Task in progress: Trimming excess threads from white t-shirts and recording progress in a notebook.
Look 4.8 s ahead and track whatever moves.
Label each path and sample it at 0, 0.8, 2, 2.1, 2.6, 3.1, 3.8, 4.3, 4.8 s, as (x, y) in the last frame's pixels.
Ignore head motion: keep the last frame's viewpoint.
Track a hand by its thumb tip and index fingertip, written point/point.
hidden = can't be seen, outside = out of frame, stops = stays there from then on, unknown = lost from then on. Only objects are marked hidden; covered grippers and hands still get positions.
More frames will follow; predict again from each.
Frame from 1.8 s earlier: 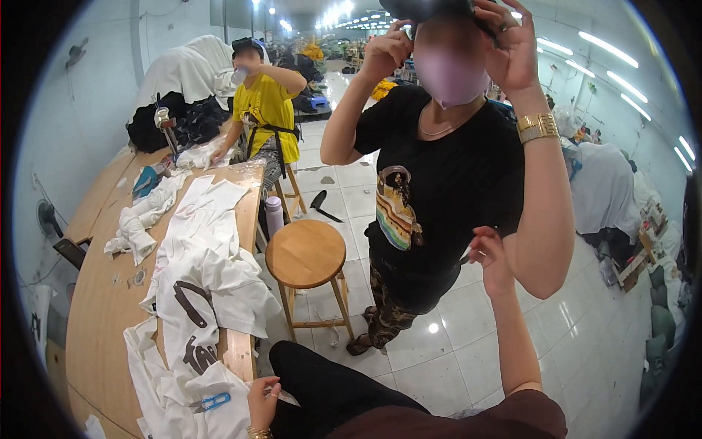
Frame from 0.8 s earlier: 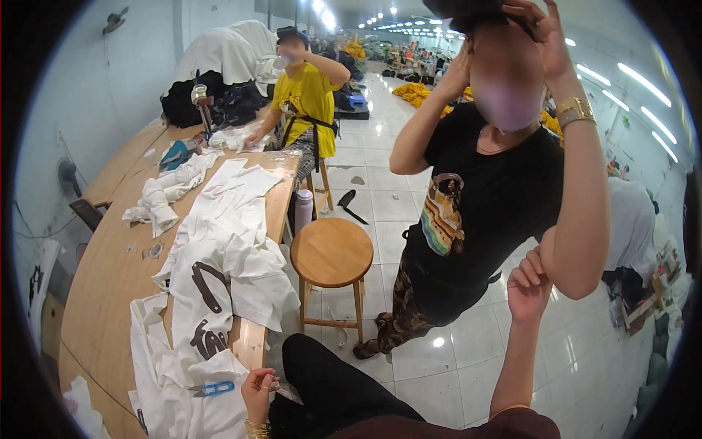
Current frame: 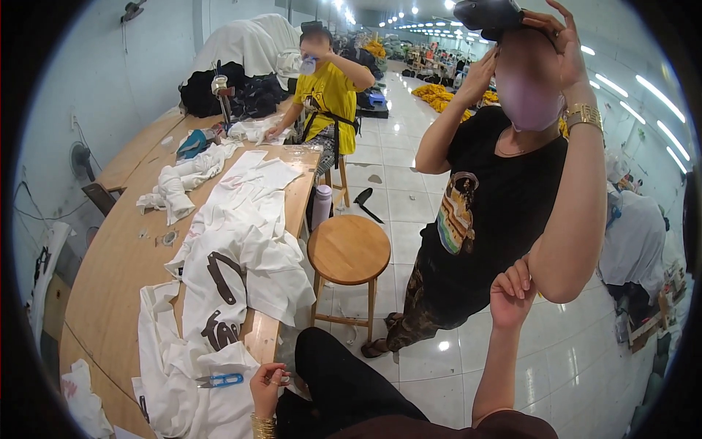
white t-shirt with black script and dark print: (192, 390) (192, 390) (192, 390) (192, 390) (192, 390) (192, 390) (184, 388) (187, 369) (162, 368)
blue thread snips: (220, 381) (220, 381) (220, 381) (220, 381) (220, 381) (220, 381) (233, 378) (283, 354) (222, 381)
left hand: (281, 369)/(283, 366) (284, 368)/(286, 365) (279, 370)/(283, 368) (279, 370)/(282, 367) (282, 379)/(284, 376) outside (187, 414)/(185, 412) (138, 366)/(127, 354) (114, 378)/(113, 374)
right hand: (540, 266)/(535, 271) (364, 348)/(363, 345) (489, 270)/(471, 260) (478, 277)/(457, 268) (459, 277)/(440, 267) (265, 371)/(253, 356) (254, 374)/(252, 368) (293, 362)/(292, 354) (245, 381)/(239, 375)

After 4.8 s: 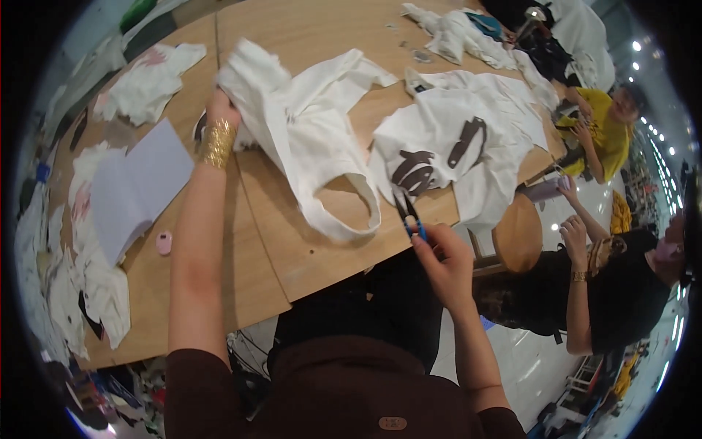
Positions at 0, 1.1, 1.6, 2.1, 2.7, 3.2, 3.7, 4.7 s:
white t-shirt with black script and dark print: (302, 126) (278, 119) stops
blue thread snips: (411, 221) (347, 146) stops
notebook with yellow cover: (139, 189) (142, 183) (157, 207) (222, 197) (319, 236) (349, 215) (347, 217) (322, 240)
left hand: (236, 86)/(237, 82) (148, 208)/(144, 213) (154, 247)/(154, 241) (296, 308)/(242, 251) (304, 257)/(306, 246) (304, 269)/(310, 266) (285, 273)/(294, 283) (352, 232)/(356, 200)
right hand: (417, 239)/(416, 228) (377, 174)/(375, 159) (250, 199)/(247, 213) (289, 209)/(276, 182) (331, 292)/(332, 242) (431, 208)/(450, 175) (387, 214)/(380, 198) (407, 203)/(417, 207)

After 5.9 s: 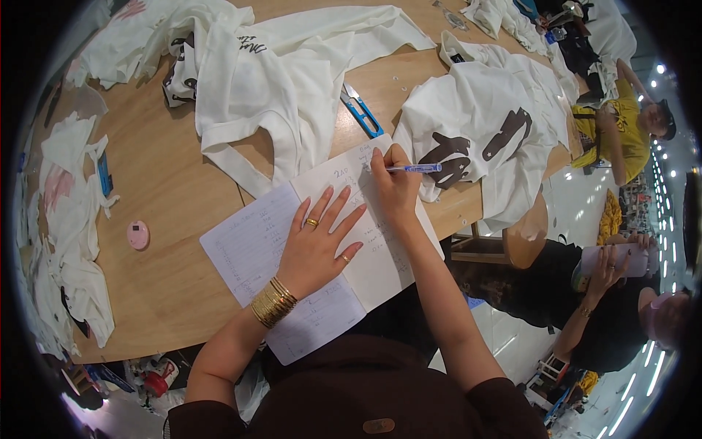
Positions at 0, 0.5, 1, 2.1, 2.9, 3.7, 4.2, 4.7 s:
right hand: (375, 151)/(386, 171) (375, 152)/(387, 171) (378, 151)/(389, 169) (380, 151)/(388, 167) (387, 148)/(397, 168) stops

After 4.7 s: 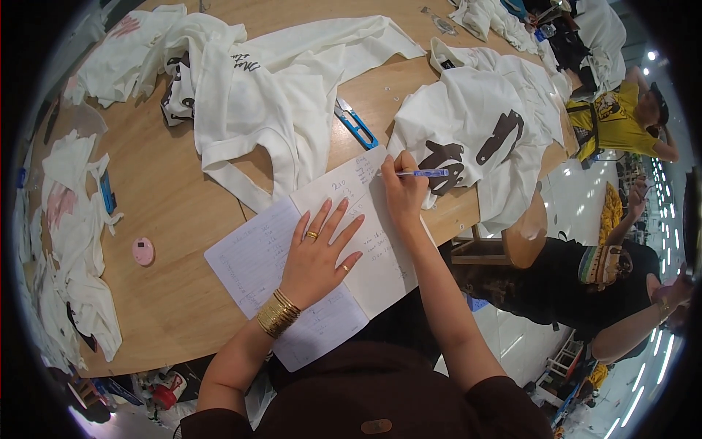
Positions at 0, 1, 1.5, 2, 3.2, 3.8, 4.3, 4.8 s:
blue ballpoint pen: (416, 172) (414, 172) (414, 171) (414, 171) (332, 256) stops
right hand: (386, 158)/(396, 175) (384, 156)/(394, 176) (383, 158)/(392, 176) (384, 156)/(394, 176) (422, 224)/(433, 216) (422, 226)/(411, 215) (419, 230)/(406, 220) (414, 226)/(404, 216)

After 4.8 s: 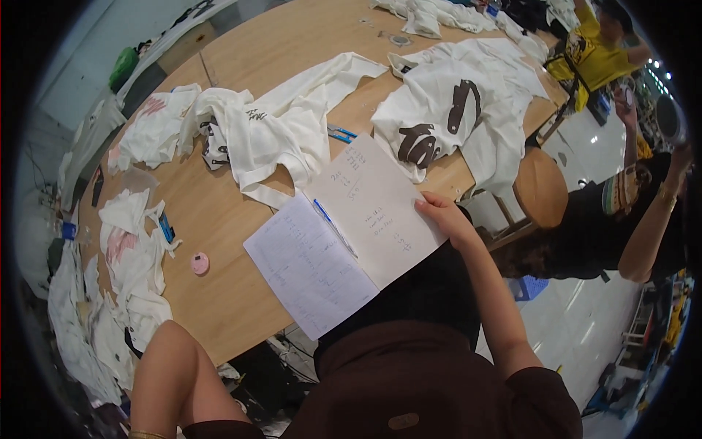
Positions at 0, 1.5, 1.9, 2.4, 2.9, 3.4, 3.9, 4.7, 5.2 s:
white t-shirt with black script and dark print: (274, 132) (274, 132) (274, 132) (274, 132) (274, 132) (277, 133) (279, 137) (305, 163) (302, 161)
blue thread snips: (341, 134) (341, 134) (341, 134) (341, 134) (341, 134) (351, 142) (417, 225) (404, 223) (405, 264)
notebook with yellow cover: (343, 237) (301, 272) (217, 311) (65, 317) (116, 326) stops
left hand: outside (310, 340)/(306, 328) (235, 330)/(219, 313) (90, 339)/(78, 328) (157, 259)/(151, 247) (301, 190)/(296, 184) (325, 213)/(329, 210) (367, 250)/(360, 260) (365, 258)/(360, 264)
right hand: (415, 203)/(407, 200) (346, 268)/(335, 239) (277, 285)/(271, 263) (338, 227)/(332, 224) (382, 216)/(381, 207) (361, 157)/(368, 149) (426, 226)/(414, 227) (379, 238)/(383, 241) (396, 269)/(394, 262)

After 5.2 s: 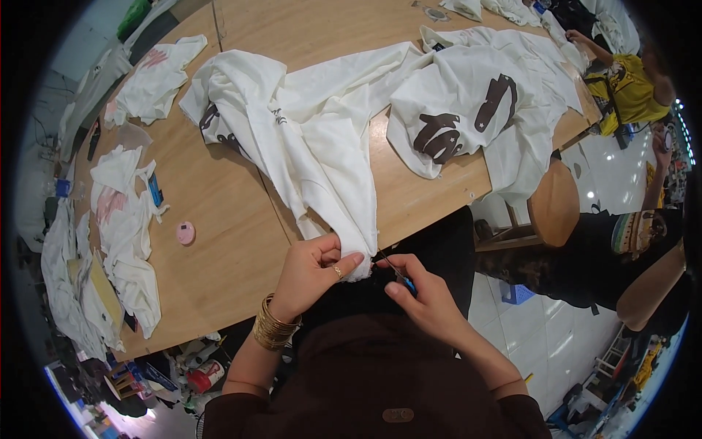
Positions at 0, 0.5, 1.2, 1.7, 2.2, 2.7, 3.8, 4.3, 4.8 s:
white t-shirt with black script and dark print: (302, 137) (301, 137) (299, 137) (297, 140) (299, 136) (280, 134) outside outside (247, 12)
blue thread snips: (401, 279) (385, 268) (409, 260) (387, 266) (426, 229) (352, 117) hidden hidden hidden
left hand: (359, 258)/(352, 262) (360, 258)/(352, 261) (379, 251)/(374, 252) (373, 251)/(360, 253) (345, 261)/(342, 266) (282, 251)/(289, 249) unknown
right hand: (391, 276)/(389, 265) (394, 270)/(386, 280) (407, 270)/(406, 265) (397, 270)/(385, 283) (408, 231)/(409, 232) (332, 123)/(349, 128) unknown

